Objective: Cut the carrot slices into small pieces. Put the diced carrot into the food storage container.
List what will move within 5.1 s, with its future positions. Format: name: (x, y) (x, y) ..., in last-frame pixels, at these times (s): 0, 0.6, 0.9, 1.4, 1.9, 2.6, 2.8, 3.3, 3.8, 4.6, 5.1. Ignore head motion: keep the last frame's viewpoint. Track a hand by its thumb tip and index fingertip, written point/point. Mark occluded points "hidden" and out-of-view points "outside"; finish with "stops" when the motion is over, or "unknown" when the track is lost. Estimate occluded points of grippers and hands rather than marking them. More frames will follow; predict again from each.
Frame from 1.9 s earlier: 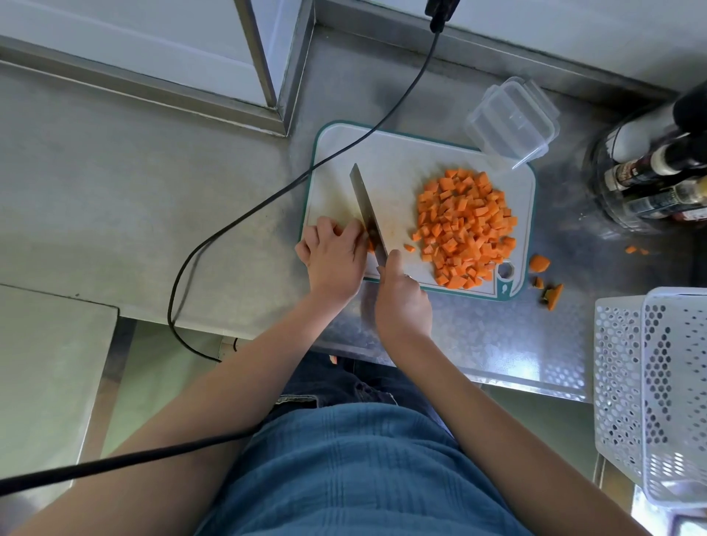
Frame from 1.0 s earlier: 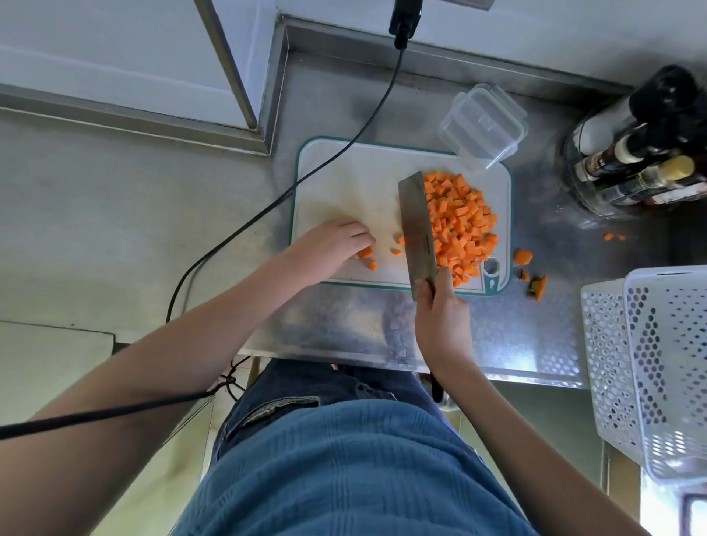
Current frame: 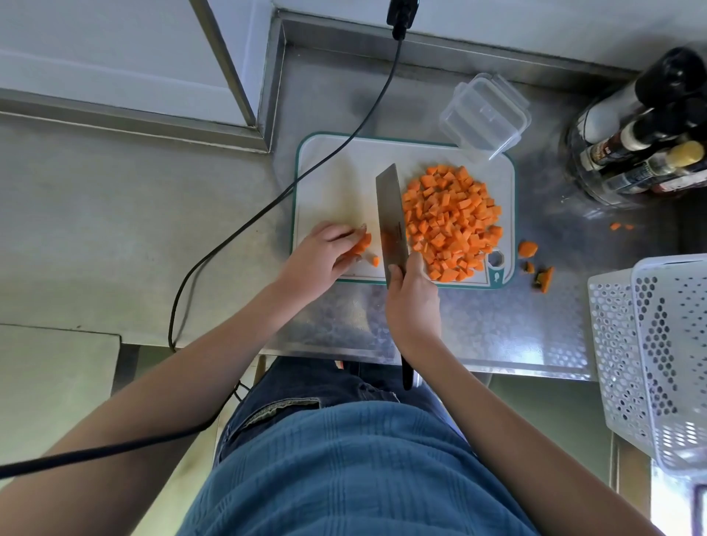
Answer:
kitchen knife with black handle: (394, 232) (376, 223) (369, 224) (366, 225) (379, 222) (370, 225) (395, 219) (357, 250) (419, 219) (527, 264) (509, 243)
clear plastic container with hinged lid: (484, 118) (484, 118) (484, 118) (484, 118) (484, 118) (484, 118) (484, 118) (484, 118) (484, 118) (484, 117) (354, 193)
bunch of carrot strips: (359, 243) (353, 241) (352, 241) (354, 243) (366, 243) (364, 242) (371, 239) (378, 237) hidden hidden hidden
left hand: (354, 255)/(360, 231) (361, 252)/(354, 238) (360, 254)/(354, 232) (355, 252)/(349, 243) (367, 254)/(360, 241) (361, 249)/(355, 248) (371, 245)/(362, 244) (311, 242)/(312, 235) (327, 229)/(332, 220) (465, 136)/(482, 124) (356, 263)/(377, 249)
right hand: (397, 264)/(401, 268) (379, 259)/(384, 261) (386, 273)/(383, 261) (386, 275)/(380, 266) (388, 265)/(391, 257) (387, 271)/(387, 261) (404, 258)/(408, 253) (376, 284)/(380, 282) (434, 257)/(438, 261) (525, 284)/(519, 279) (504, 266)/(497, 263)

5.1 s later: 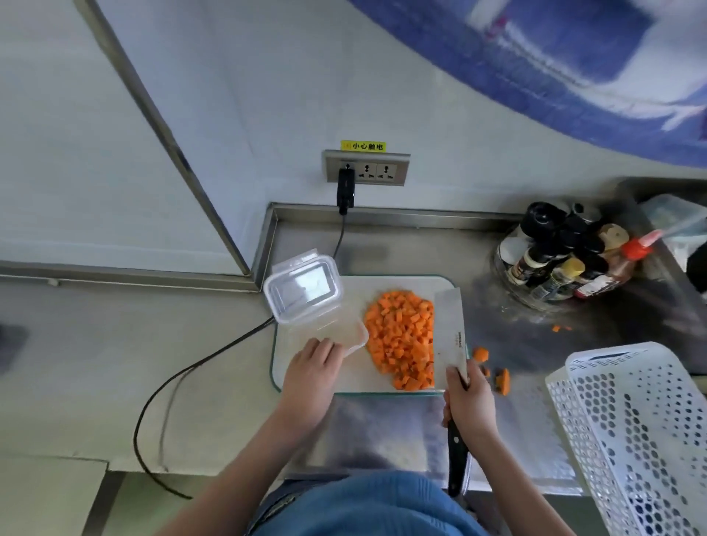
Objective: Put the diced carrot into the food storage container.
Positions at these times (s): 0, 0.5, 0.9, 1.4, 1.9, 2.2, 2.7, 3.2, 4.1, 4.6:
kitchen knife with black handle: (451, 347) (473, 345) (478, 340) (467, 337) (447, 323) (448, 326) (436, 329) (446, 318) (320, 328) (332, 333)
clear plastic container with hinged lid: (318, 316) (297, 321) (291, 320) stops
pile of diced carrot: (401, 338) (401, 338) (401, 338) (401, 338) (403, 334) (405, 332) (404, 332) (408, 325) (397, 336) (397, 336)
left hand: (323, 375)/(335, 360) (323, 389)/(320, 357) (318, 354)/(308, 322) (404, 405)/(410, 356) (425, 378)/(435, 350) (417, 358)/(413, 320) (445, 304)/(430, 285) (453, 295)/(449, 281) (337, 315)/(337, 301) (319, 316)/(319, 318)
right hand: (452, 368)/(445, 366) (474, 362)/(468, 355) (480, 354)/(474, 358) (470, 348)/(465, 359) (444, 335)/(442, 350) (449, 336)/(443, 352) (447, 339)/(430, 348) (458, 333)/(441, 352) (323, 344)/(299, 356) (330, 357)/(308, 370)

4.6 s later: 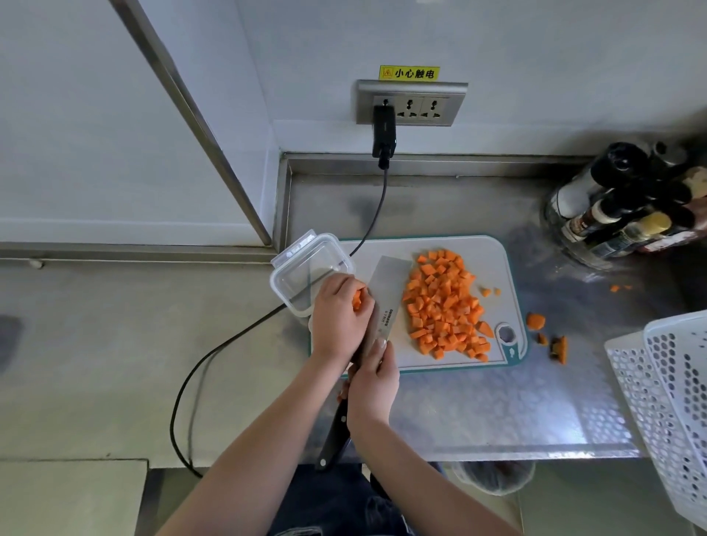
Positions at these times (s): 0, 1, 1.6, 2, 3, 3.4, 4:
kitchen knife with black handle: (380, 312) (522, 279) (516, 265) (519, 286) (497, 357) (478, 324) (484, 312)
left hand: (361, 292)/(362, 295) (314, 346)/(318, 324) (417, 332)/(428, 315) (435, 295)/(407, 269) (463, 280)/(450, 257) (484, 305)/(477, 279) (490, 302)/(489, 278)
right hand: (380, 339)/(358, 355) (525, 312)/(533, 329) (533, 298)/(536, 300) (536, 318)/(536, 318) (494, 377)/(483, 389) (484, 343)/(459, 341) (487, 335)/(465, 338)

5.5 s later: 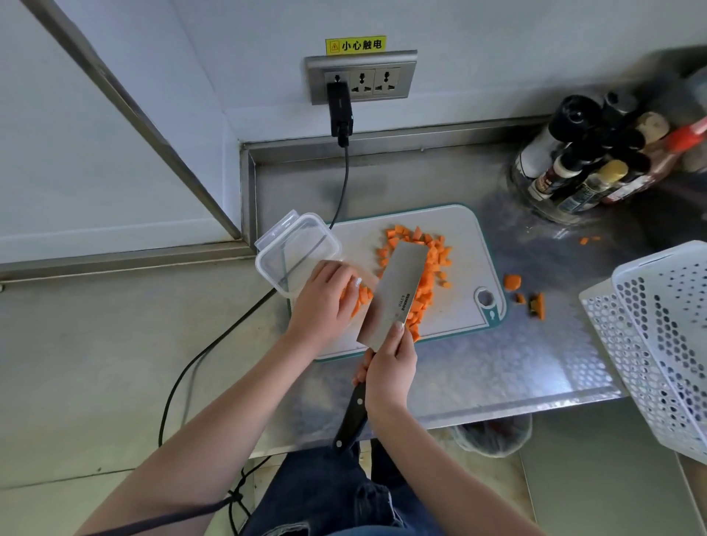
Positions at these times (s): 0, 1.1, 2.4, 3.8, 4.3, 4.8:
kitchen knife with black handle: (391, 304) (438, 246) (494, 327) (453, 286) (366, 277) (346, 282)
left hand: (353, 275)/(349, 286) (341, 316)/(332, 271) (417, 254)/(384, 230) (456, 279)/(458, 253) (369, 269)/(366, 243) (344, 270)/(348, 254)
right hand: (399, 324)/(376, 335) (471, 272)/(464, 261) (502, 347)/(480, 364) (457, 303)/(433, 312) (375, 299)/(352, 314) (355, 306)/(338, 326)

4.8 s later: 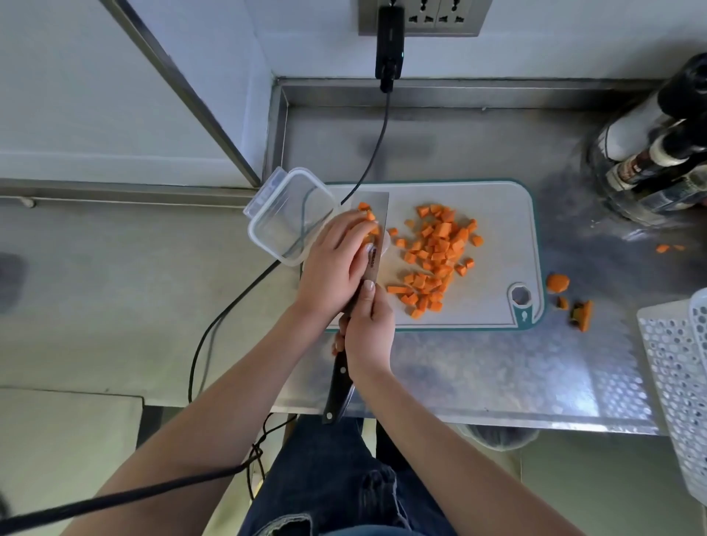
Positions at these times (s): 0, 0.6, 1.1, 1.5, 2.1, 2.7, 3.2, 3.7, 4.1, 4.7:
kitchen knife with black handle: (363, 254) (377, 258) (405, 266) (492, 200) (502, 215) (530, 269) (495, 297) (471, 287) (472, 267) (361, 232)
pile of diced carrot: (434, 257) (434, 257) (434, 257) (434, 257) (437, 261) (444, 268) (456, 273) (466, 270) (472, 251) (362, 221)
left hand: (363, 240)/(371, 223) (372, 246)/(364, 254) (384, 240)/(391, 211) (360, 272)/(363, 250) (434, 324)/(410, 276) (435, 268)/(433, 228) (447, 252)/(443, 229) (474, 262)/(467, 239) (476, 248)/(473, 225) (358, 218)/(357, 193)
right hand: (369, 282)/(347, 299) (384, 280)/(359, 293) (423, 284)/(410, 309) (510, 228)/(518, 241) (521, 248)/(531, 255) (543, 289)/(524, 310) (508, 319)/(482, 339) (483, 310)/(456, 324) (481, 296)/(455, 311) (366, 269)/(350, 287)

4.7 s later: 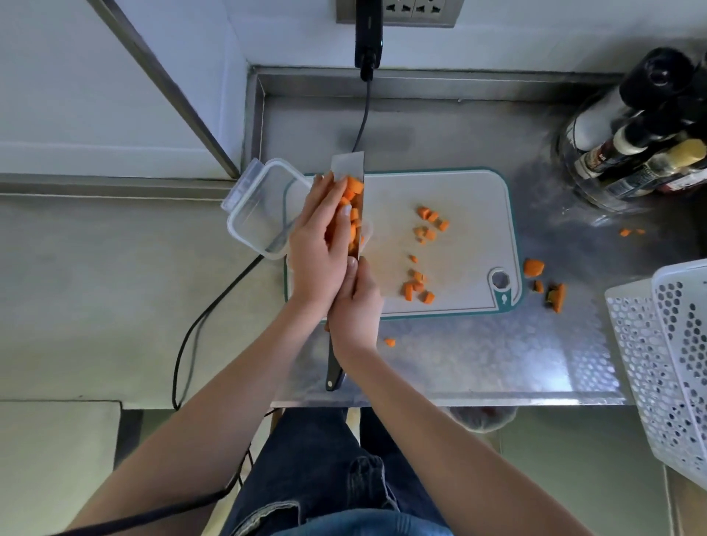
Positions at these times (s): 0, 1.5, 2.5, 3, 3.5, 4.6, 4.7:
kitchen knife with black handle: (346, 221) (389, 216) (432, 224) (463, 210) (435, 207) (432, 228) (432, 228)
pile of diced carrot: (347, 210) (336, 228) (337, 230) (343, 239) (345, 239) (343, 240) (340, 246)
left hand: (343, 207)/(341, 182) (358, 236)/(357, 227) (358, 232)/(356, 206) (338, 227)/(324, 198) (333, 231)/(337, 208) (362, 268)/(317, 205) (360, 274)/(315, 212)
right hand: (352, 258)/(336, 277) (396, 246)/(377, 264) (442, 249)/(420, 270) (481, 234)/(487, 244) (457, 221)/(466, 220) (397, 153)/(383, 147) (357, 148)/(343, 143)

